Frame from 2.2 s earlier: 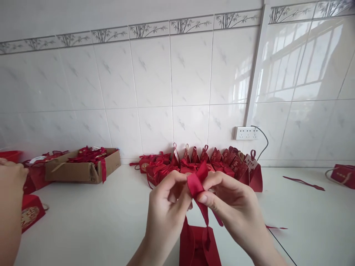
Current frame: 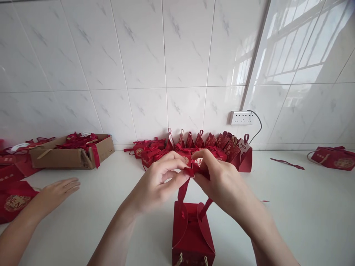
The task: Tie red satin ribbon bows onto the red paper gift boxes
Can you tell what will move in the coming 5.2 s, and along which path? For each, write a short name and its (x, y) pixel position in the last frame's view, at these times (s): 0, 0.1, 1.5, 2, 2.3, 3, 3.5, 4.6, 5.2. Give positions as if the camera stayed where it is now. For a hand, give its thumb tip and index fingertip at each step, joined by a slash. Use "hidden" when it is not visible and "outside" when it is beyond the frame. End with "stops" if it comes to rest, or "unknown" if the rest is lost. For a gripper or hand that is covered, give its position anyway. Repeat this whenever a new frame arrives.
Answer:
red paper gift box with rope handles: (192, 235) (192, 235) (192, 235) (192, 235) (192, 235) (190, 249) (194, 241) outside outside
red satin ribbon: (190, 173) (190, 169) (191, 166) (200, 182) (197, 180) (194, 212) (195, 214) (175, 249) (175, 253)
left hand: (190, 170)/(194, 180) (187, 168)/(192, 178) (190, 163)/(202, 166) (199, 179)/(212, 182) (195, 179)/(207, 183) (143, 196)/(143, 196) (135, 213)/(133, 213) (157, 250)/(141, 262) (150, 246)/outside
right hand: (200, 173)/(192, 166) (200, 173)/(190, 165) (202, 162)/(199, 153) (206, 170)/(208, 161) unknown

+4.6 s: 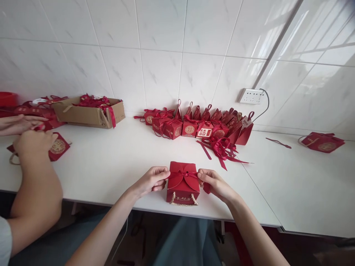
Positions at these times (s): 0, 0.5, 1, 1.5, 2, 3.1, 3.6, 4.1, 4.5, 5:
red paper gift box with rope handles: (183, 183) (183, 184) (183, 185) (183, 186) (186, 190) stops
red satin ribbon: (184, 174) (183, 176) (184, 176) (183, 182) (186, 181) (180, 178) (177, 180) (182, 176) stops
left hand: (172, 172)/(160, 179) (167, 171)/(163, 184) (172, 173)/(164, 183) (165, 181)/(160, 185) (173, 178)/(165, 186) (169, 173)/(171, 177) (166, 182)/(171, 183) (183, 172)/(181, 180) (186, 167)/(182, 172) (187, 166)/(181, 169)
right hand: (196, 174)/(203, 183) (202, 171)/(201, 182) (194, 171)/(203, 183) (197, 181)/(204, 186) (199, 181)/(199, 188) (188, 174)/(180, 175) (186, 176)/(183, 171) (187, 174)/(180, 174) (186, 175)/(180, 177) (186, 176)/(180, 179)

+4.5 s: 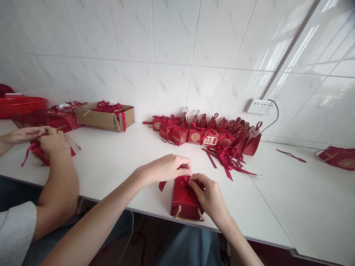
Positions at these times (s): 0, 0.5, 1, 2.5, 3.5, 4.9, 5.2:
red paper gift box with rope handles: (187, 198) (189, 197) (188, 197) (187, 197) (187, 195) (204, 197) (205, 198)
red satin ribbon: (185, 180) (185, 181) (189, 181) (179, 193) (187, 180) (204, 193) (204, 194)
left hand: (190, 172)/(186, 176) (192, 171)/(185, 173) (191, 175)/(188, 176) (149, 153)/(131, 124) (182, 183)/(179, 192) (189, 193)/(177, 196) (190, 192)/(179, 199)
right hand: (190, 180)/(184, 182) (190, 180)/(184, 184) (193, 181)/(190, 181) (188, 182)/(186, 185) (193, 177)/(190, 179) (222, 198)/(225, 205) (227, 196)/(232, 207)

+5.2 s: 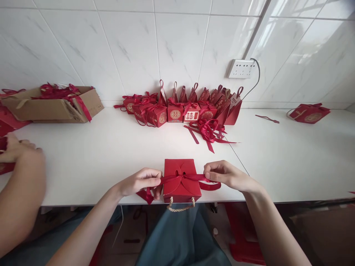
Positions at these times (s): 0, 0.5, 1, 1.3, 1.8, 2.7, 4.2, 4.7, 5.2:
red satin ribbon: (181, 177) (175, 174) (177, 167) (176, 166) (175, 168) (177, 169) (182, 168) (183, 172) (183, 172)
left hand: (165, 179)/(155, 187) (162, 175)/(167, 179) (173, 168)/(176, 171) (176, 161)/(175, 165) (178, 156)/(173, 157) (178, 166)/(176, 167) (181, 170)/(183, 180) stops
right hand: (204, 174)/(210, 183) (179, 165)/(179, 167) (180, 167)/(171, 168) (180, 170)/(175, 165) (180, 171)/(173, 169) (179, 171)/(180, 174) (187, 171)/(185, 169) (187, 176)/(187, 177) (192, 174)/(188, 178)

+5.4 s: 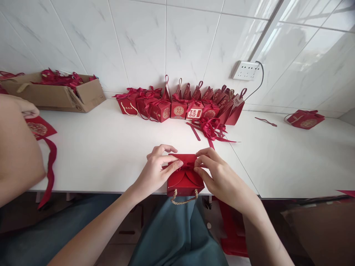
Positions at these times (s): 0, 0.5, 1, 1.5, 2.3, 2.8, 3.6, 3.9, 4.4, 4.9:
red paper gift box with rope handles: (185, 176) (185, 176) (186, 175) (185, 176) (185, 174) (185, 176) (178, 161) (178, 160) (179, 160) (184, 172)
red satin ribbon: (186, 165) (185, 170) (186, 169) (184, 166) (184, 167) (185, 170) (178, 153) (180, 152) (178, 155) (183, 164)
left hand: (182, 161)/(182, 167) (180, 170)/(179, 173) (176, 171)/(176, 175) (176, 163)/(173, 174) (174, 163)/(167, 173) (173, 164)/(165, 174) (153, 149)/(150, 143) (164, 154)/(164, 153) (175, 176)/(178, 175) (156, 159)/(156, 168)
right hand: (201, 166)/(197, 172) (192, 170)/(197, 174) (198, 168)/(201, 170) (189, 168)/(199, 177) (194, 171)/(204, 181) (195, 172)/(207, 180) (211, 169)/(212, 186) (191, 174)/(197, 152) (180, 175)/(190, 141) (209, 182)/(206, 175)

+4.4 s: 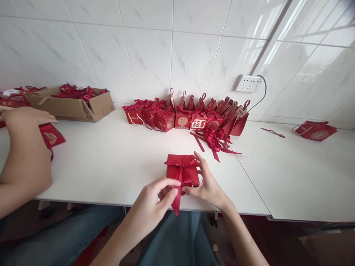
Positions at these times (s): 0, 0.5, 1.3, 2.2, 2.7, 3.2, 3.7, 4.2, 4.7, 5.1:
red paper gift box with rope handles: (183, 172) (188, 185) (188, 187) (192, 187) (189, 187) (190, 188) (189, 187) (189, 189) (188, 190) (189, 193)
red satin ribbon: (181, 167) (187, 177) (188, 182) (192, 182) (190, 180) (189, 181) (189, 178) (185, 178) (186, 179) (189, 182)
left hand: (178, 190)/(182, 189) (159, 171)/(159, 181) (186, 177)/(187, 178) (189, 176)/(189, 179) (179, 168)/(164, 181) (175, 173)/(167, 187) (174, 175)/(173, 173) (179, 176)/(179, 172) (180, 178)/(183, 177) (185, 178)/(188, 180)
right hand: (183, 188)/(194, 152) (214, 197)/(212, 190) (187, 209)/(194, 233) (177, 223)/(178, 246) (215, 174)/(220, 192) (202, 168)/(210, 184) (205, 165)/(204, 170) (186, 175)/(185, 179) (189, 173)/(186, 179) (190, 173)/(186, 181)

